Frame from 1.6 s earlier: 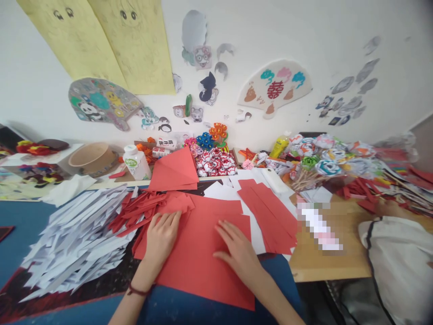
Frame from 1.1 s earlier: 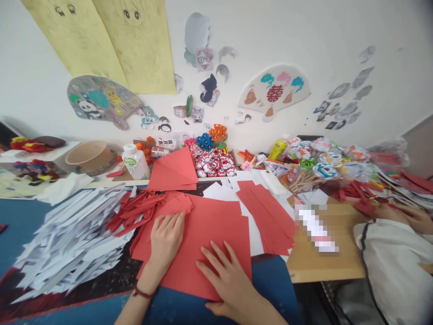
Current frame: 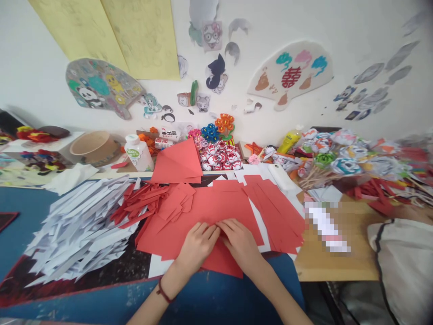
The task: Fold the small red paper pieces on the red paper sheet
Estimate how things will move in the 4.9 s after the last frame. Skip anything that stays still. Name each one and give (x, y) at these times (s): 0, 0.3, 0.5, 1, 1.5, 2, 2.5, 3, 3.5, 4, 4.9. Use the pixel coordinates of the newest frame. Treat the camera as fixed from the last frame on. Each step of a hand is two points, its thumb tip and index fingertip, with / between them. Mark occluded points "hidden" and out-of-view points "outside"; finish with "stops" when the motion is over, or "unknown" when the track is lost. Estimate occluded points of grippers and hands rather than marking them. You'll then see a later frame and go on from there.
small red paper piece: (219, 231) (213, 233) (212, 234) (214, 231) (213, 237) (214, 237) (214, 237) (210, 241) (215, 241) (218, 229) (221, 214)
left hand: (215, 234)/(219, 231) (204, 237)/(210, 234) (204, 230)/(205, 234) (204, 251)/(215, 234) (202, 253)/(213, 233) (204, 251)/(214, 233) (207, 250)/(214, 233) (192, 252)/(199, 236) (198, 240)/(201, 233) (209, 231)/(211, 232) (214, 204)/(212, 197)
right hand: (227, 233)/(216, 226) (223, 231)/(219, 235) (221, 228)/(220, 234) (222, 224)/(220, 224) (225, 247)/(214, 230) (226, 247)/(214, 230) (226, 248)/(214, 230) (227, 247)/(217, 231) (242, 245)/(230, 232) (228, 224)/(223, 222) (224, 207)/(222, 214)

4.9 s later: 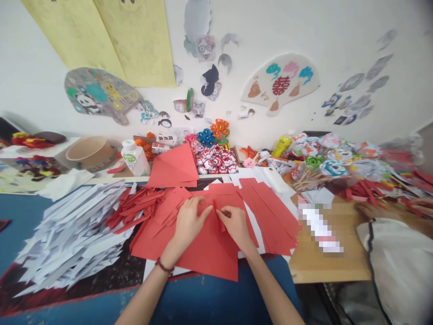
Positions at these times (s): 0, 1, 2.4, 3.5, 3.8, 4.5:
right hand: (219, 210)/(218, 217) (220, 200)/(219, 202) (218, 201)/(214, 205) (224, 208)/(214, 200) (230, 217)/(218, 206) (300, 211)/(306, 202)

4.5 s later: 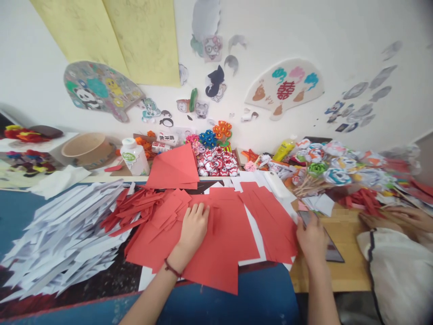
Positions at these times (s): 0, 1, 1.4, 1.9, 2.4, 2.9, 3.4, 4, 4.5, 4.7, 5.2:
small red paper piece: (212, 219) (212, 226) (223, 226) (216, 226) (215, 222) (217, 229) (218, 229) (217, 230) (215, 229) stops
left hand: (203, 216)/(208, 207) (213, 208)/(213, 212) (213, 215)/(213, 214) (212, 208)/(214, 212) (211, 208)/(202, 219) (212, 215)/(211, 220) (212, 217)/(216, 217) (210, 216)/(213, 217) (211, 218)/(216, 215) stops
right hand: (302, 217)/(308, 208) (219, 211)/(218, 215) (238, 216)/(240, 216) (224, 229)/(230, 235) (221, 227)/(226, 234) (222, 218)/(223, 225) (226, 214)/(221, 216) (224, 217)/(218, 214) (224, 218)/(217, 218) (224, 218)/(219, 215) (222, 219)/(217, 220)

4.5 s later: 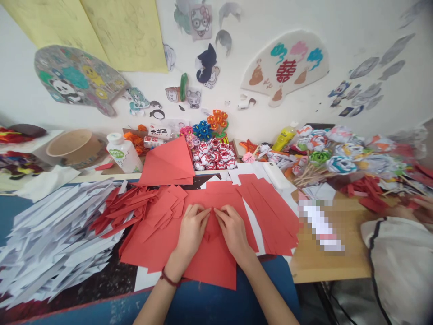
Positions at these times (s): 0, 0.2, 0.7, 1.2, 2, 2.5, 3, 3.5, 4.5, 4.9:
left hand: (207, 213)/(213, 210) (207, 213)/(213, 207) (208, 214)/(214, 209) (208, 214)/(212, 210) (205, 215)/(213, 209) (205, 216)/(211, 209) (210, 211)/(207, 214) (204, 219)/(203, 218) stops
right hand: (221, 214)/(213, 213) (221, 213)/(216, 210) (219, 214)/(214, 216) (219, 215)/(215, 213) (221, 219)/(212, 211) (220, 222)/(216, 213) (220, 218)/(217, 210) (221, 215)/(220, 218) (218, 218)/(215, 215) (219, 216)/(213, 212)

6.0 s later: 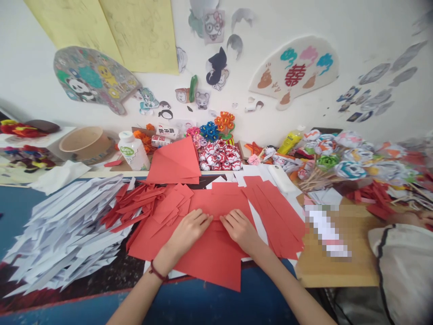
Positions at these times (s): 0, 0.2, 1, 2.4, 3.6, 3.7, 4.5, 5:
left hand: (208, 224)/(213, 219) (207, 224)/(212, 221) (202, 228)/(208, 217) (205, 222)/(205, 227) (187, 232)/(199, 231) (187, 232)/(200, 230) (211, 220)/(211, 218) (209, 224)/(207, 227)
right hand: (227, 221)/(220, 219) (227, 223)/(218, 221) (236, 227)/(224, 217) (225, 224)/(227, 227) (229, 225)/(229, 219) (229, 225)/(229, 219) (228, 221)/(224, 216) (228, 221)/(223, 226)

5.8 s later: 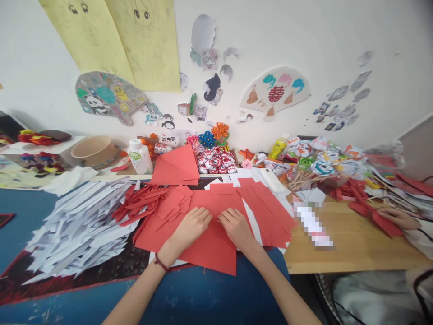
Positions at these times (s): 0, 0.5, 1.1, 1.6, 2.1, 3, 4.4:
small red paper piece: (214, 218) (210, 234) (138, 192) hidden hidden hidden hidden
small red paper piece: hidden hidden hidden (169, 208) (215, 226) (219, 231) (217, 233)
left hand: (210, 221)/(210, 224) (206, 236)/(204, 240) (155, 204)/(154, 192) (170, 215)/(174, 212) (204, 230)/(209, 230) (209, 241)/(217, 227) (209, 241)/(216, 227)
right hand: (223, 219)/(219, 222) (226, 230)/(215, 235) (235, 222)/(229, 221) (234, 223)/(228, 218) (227, 228)/(222, 232) (229, 229)/(221, 220) (227, 239)/(217, 225)

